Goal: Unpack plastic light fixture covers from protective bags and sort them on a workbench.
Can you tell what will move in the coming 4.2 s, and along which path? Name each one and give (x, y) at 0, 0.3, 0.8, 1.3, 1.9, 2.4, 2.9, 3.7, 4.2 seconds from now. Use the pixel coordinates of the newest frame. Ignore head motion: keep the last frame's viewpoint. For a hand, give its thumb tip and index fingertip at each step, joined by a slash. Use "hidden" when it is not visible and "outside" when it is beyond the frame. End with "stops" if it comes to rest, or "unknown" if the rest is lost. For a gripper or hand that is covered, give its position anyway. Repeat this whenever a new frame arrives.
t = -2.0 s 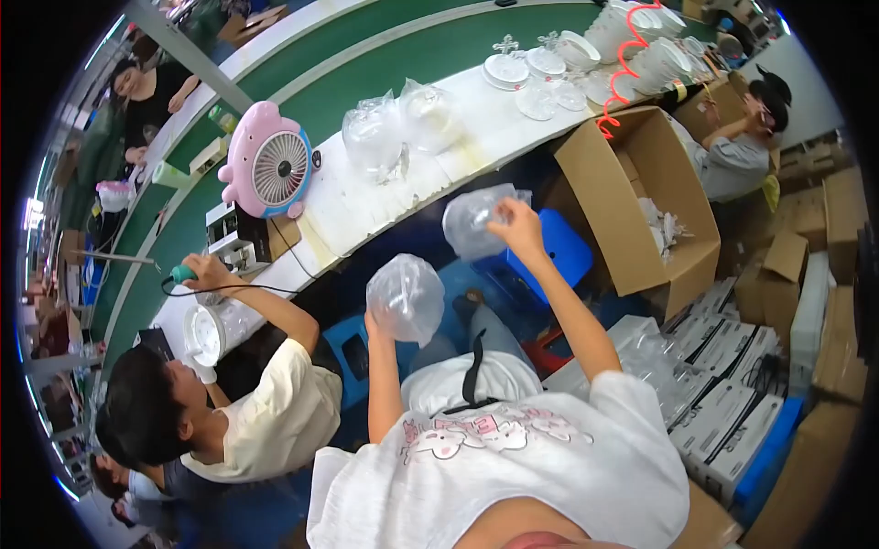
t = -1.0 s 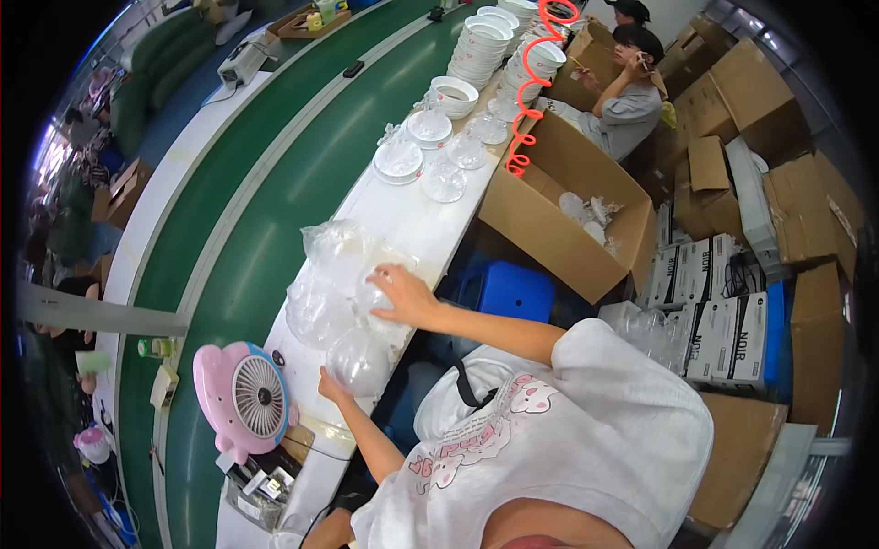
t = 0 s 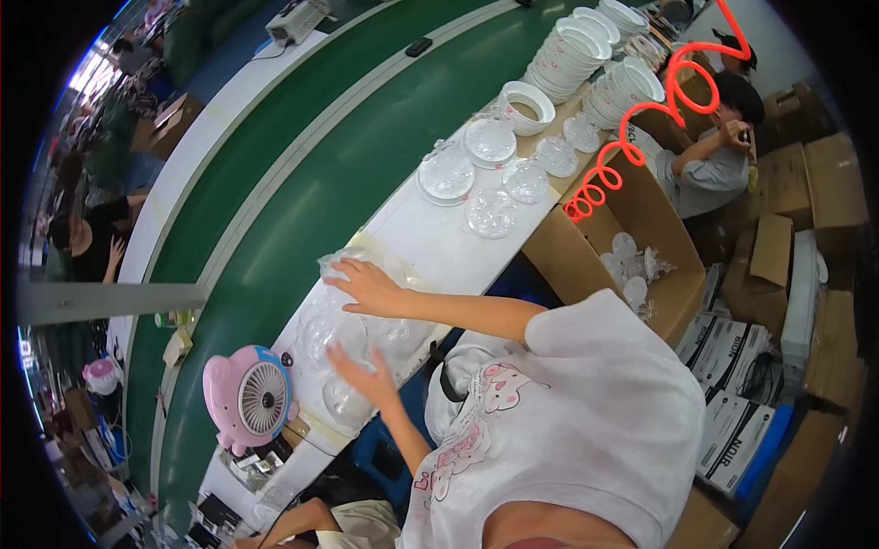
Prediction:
clear dome cover with knob: (354, 272) (354, 272) (354, 272) (352, 281) (350, 279) (347, 260) (375, 278) (506, 291) (526, 289)
clear plastic bag: (346, 265) (347, 269) (342, 275) (339, 279) (322, 401) (421, 476) (409, 488) (395, 502) (409, 507)
left hand: (374, 347)/(336, 344) (405, 305)/(351, 300) (350, 295)/(341, 289) (326, 286)/(323, 273) (325, 477)/(309, 461) (359, 523)/(345, 516) unknown
right hand: (346, 301)/(333, 282) (352, 294)/(346, 294) (344, 302)/(338, 303) (387, 290)/(371, 252) (361, 297)/(337, 255) (356, 229)/(349, 218) (417, 188)/(373, 193) (419, 217)/(423, 219) (440, 227)/(447, 223)

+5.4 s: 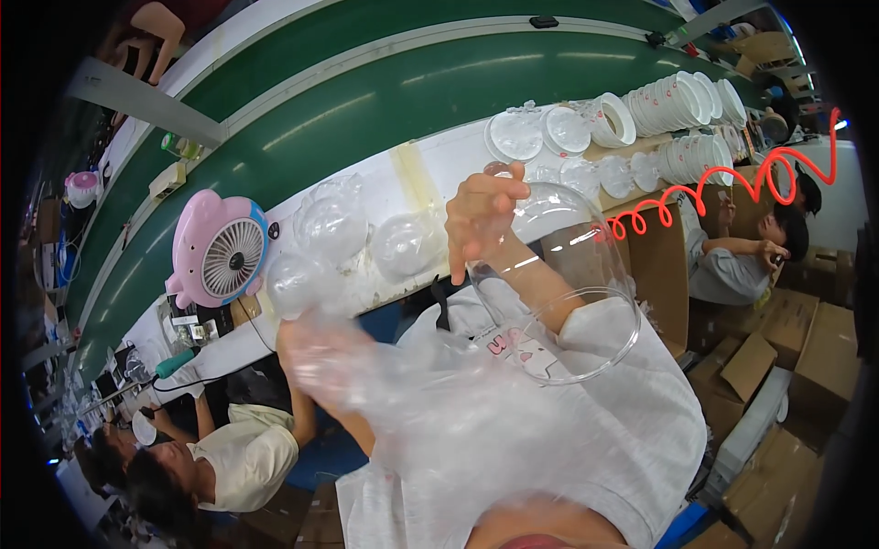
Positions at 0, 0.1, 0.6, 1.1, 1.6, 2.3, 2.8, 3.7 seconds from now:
clear dome cover with knob: (552, 274) (553, 275) (553, 274) (546, 277) (532, 278) (411, 287) (368, 299) (357, 298)
clear plastic bag: (439, 419) (494, 425) (518, 411) (520, 419) (491, 439) (405, 466) (354, 449) (359, 431)
left hand: (319, 345)/(324, 335) (399, 363)/(378, 325) (477, 358)/(514, 291) (479, 354)/(510, 308) (460, 359)/(491, 324) (362, 400)/(316, 381) (324, 402)/(285, 386) (318, 419)/(288, 407)
right hand: (523, 164)/(532, 189) (515, 163)/(522, 190) (513, 161)/(520, 196) (503, 165)/(509, 201) (474, 178)/(485, 208) (290, 263)/(289, 293) (265, 277)/(263, 305) (262, 281)/(258, 312)

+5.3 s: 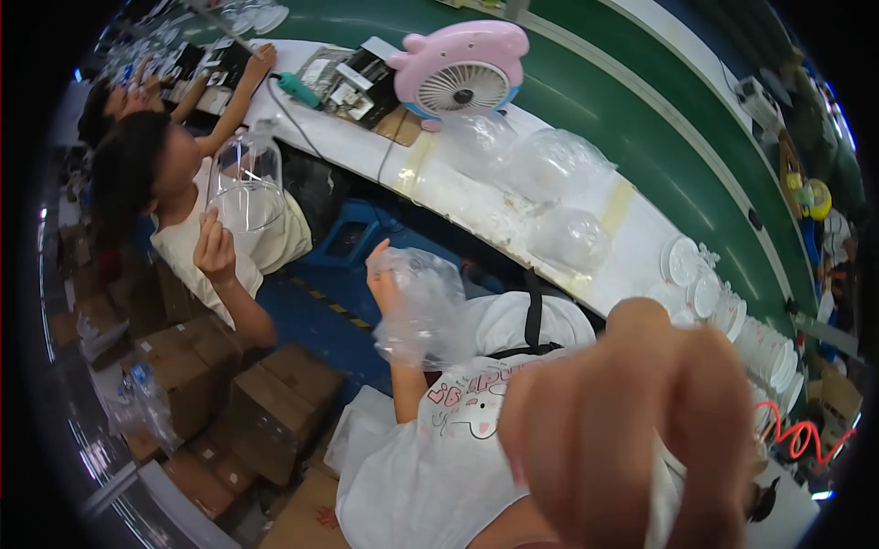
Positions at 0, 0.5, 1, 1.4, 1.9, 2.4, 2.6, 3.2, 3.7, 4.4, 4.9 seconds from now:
clear dome cover with knob: (569, 239) (569, 239) (569, 239) (569, 239) (569, 239) (569, 239) (574, 238) (584, 237) (535, 295) (558, 282) (570, 274)
clear plastic bag: (423, 309) (380, 299) (401, 286) (439, 290) (488, 266) (493, 283) (484, 269) (509, 322) (512, 361) (521, 345) (527, 363)
clear plastic bag: (569, 239) (569, 239) (569, 239) (569, 239) (569, 239) (569, 239) (574, 238) (583, 240) (532, 296) (556, 283) (566, 275)
left hand: (394, 259)/(394, 241) (421, 268)/(416, 253) (429, 259)/(424, 243) (451, 260)/(445, 244) (424, 276)/(407, 260) (468, 258)/(480, 267) (466, 239)/(470, 254) (502, 294)/(503, 289) (509, 333)/(517, 319) (518, 319)/(517, 317) (531, 331)/(533, 326)
right hand: (743, 435)/(695, 451) (800, 493)/(798, 499) unknown

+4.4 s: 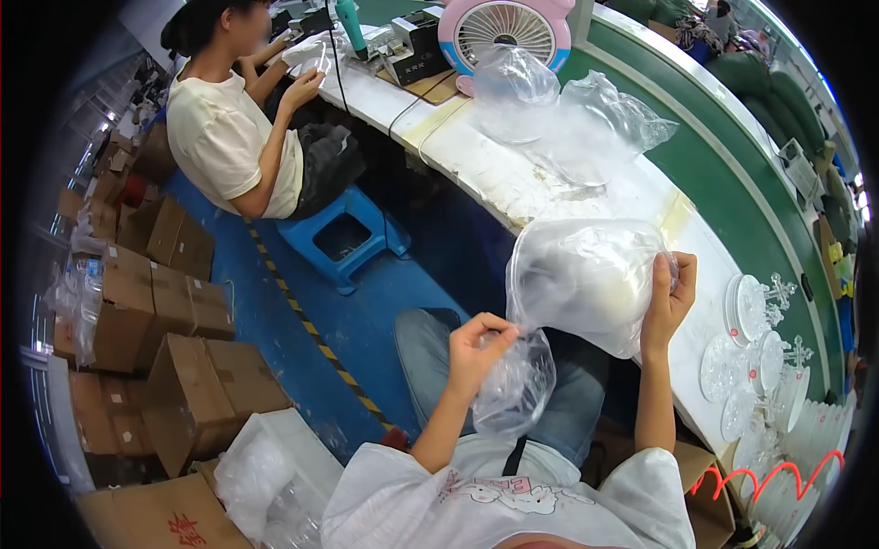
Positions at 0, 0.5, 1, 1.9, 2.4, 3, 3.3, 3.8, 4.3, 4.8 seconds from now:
clear dome cover with knob: (586, 284) (606, 277) (595, 286) (586, 308) (569, 302) (565, 297) (548, 283) (506, 268) (486, 290) (479, 273)
clear plastic bag: (514, 383) (519, 415) (541, 390) (494, 364) (488, 392) (479, 391) (482, 398) (473, 387) (444, 398) (442, 383)
clear plastic bag: (584, 285) (599, 280) (596, 294) (586, 308) (551, 303) (555, 299) (580, 276) (542, 262) (683, 256) (675, 270)
left hand: (515, 335)/(515, 331) (535, 357)/(539, 351) (548, 350)/(558, 331) (513, 319)/(517, 307) (487, 319)/(478, 264) (503, 326)/(523, 300) (485, 323)/(512, 305) (465, 321)/(491, 304) (411, 321)/(436, 325) (425, 308)/(444, 302)
right hand: (660, 257)/(660, 265) (690, 280)/(683, 283) (622, 291)/(620, 264) (669, 257)/(662, 261) (653, 262)/(647, 269) (648, 259)/(645, 262) (690, 226)/(683, 229) (607, 289)/(594, 272) (753, 247)/(749, 234) (724, 252)/(733, 252)

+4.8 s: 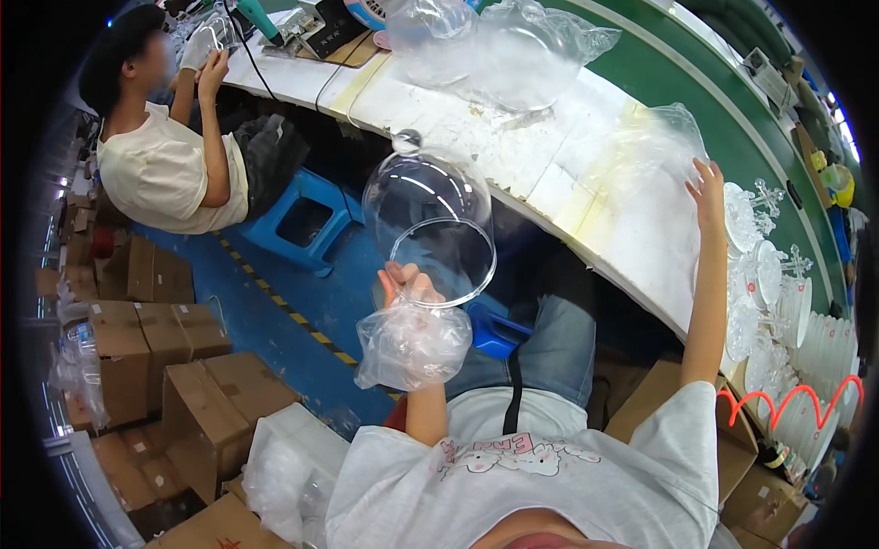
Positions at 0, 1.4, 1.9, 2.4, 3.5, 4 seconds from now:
clear dome cover with knob: (429, 224) (452, 218) (456, 244) (453, 255) (459, 239) (453, 232)
clear plastic bag: (413, 346) (437, 361) (434, 397) (439, 412) (449, 412) (479, 391)
clear plastic bag: (648, 185) (552, 271) (554, 270) (551, 275) (535, 281) (522, 283)
left hand: (381, 273)/(395, 262) (383, 286)/(407, 260) (368, 312)/(396, 282) (361, 331)/(391, 298) (385, 320)/(414, 300) (403, 321)/(437, 326)
right hand: (698, 160)/(709, 161) (496, 283)/(475, 258) (500, 305)/(480, 283) (502, 313)/(484, 290) (493, 283)/(534, 185) (480, 263)/(516, 182)

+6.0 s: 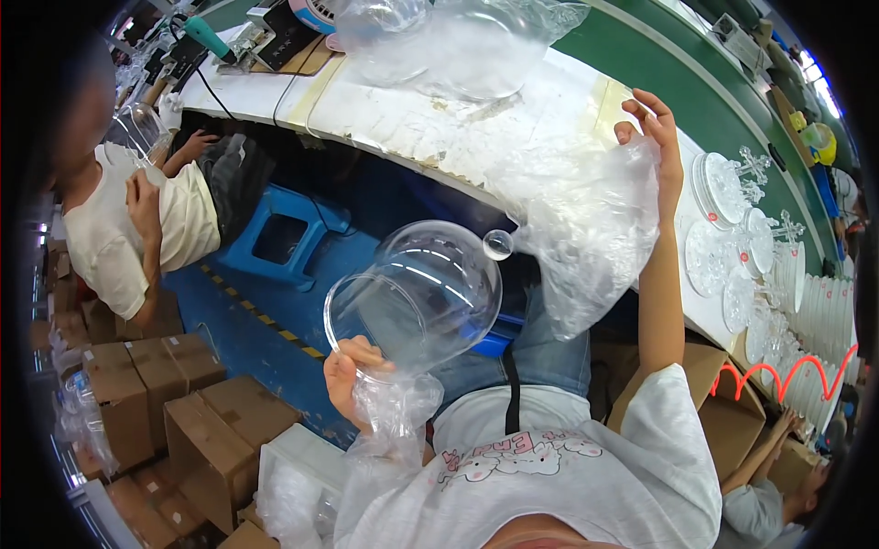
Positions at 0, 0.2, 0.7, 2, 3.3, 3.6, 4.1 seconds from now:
clear dome cover with knob: (419, 295) (426, 290) (458, 286) (541, 268) (548, 264) (611, 227) (622, 203)
clear plastic bag: (394, 416) (402, 409) (433, 404) (497, 396) (512, 382) (548, 364) (585, 327)
clear plastic bag: (588, 226) (589, 242) (514, 272) (593, 260) (564, 248) (611, 215) (618, 195)
left hand: (341, 356)/(379, 364) (348, 354)/(387, 358) (389, 340)/(424, 341) (474, 350)/(492, 333) (515, 341)/(527, 319) (558, 304)/(571, 288) (546, 252)/(565, 253)
right hand: (654, 119)/(635, 94) (645, 126)/(624, 101) (543, 206)/(539, 192) (548, 338)/(594, 299) (600, 322)/(644, 223) (695, 213)/(692, 190) (712, 209)/(710, 175)

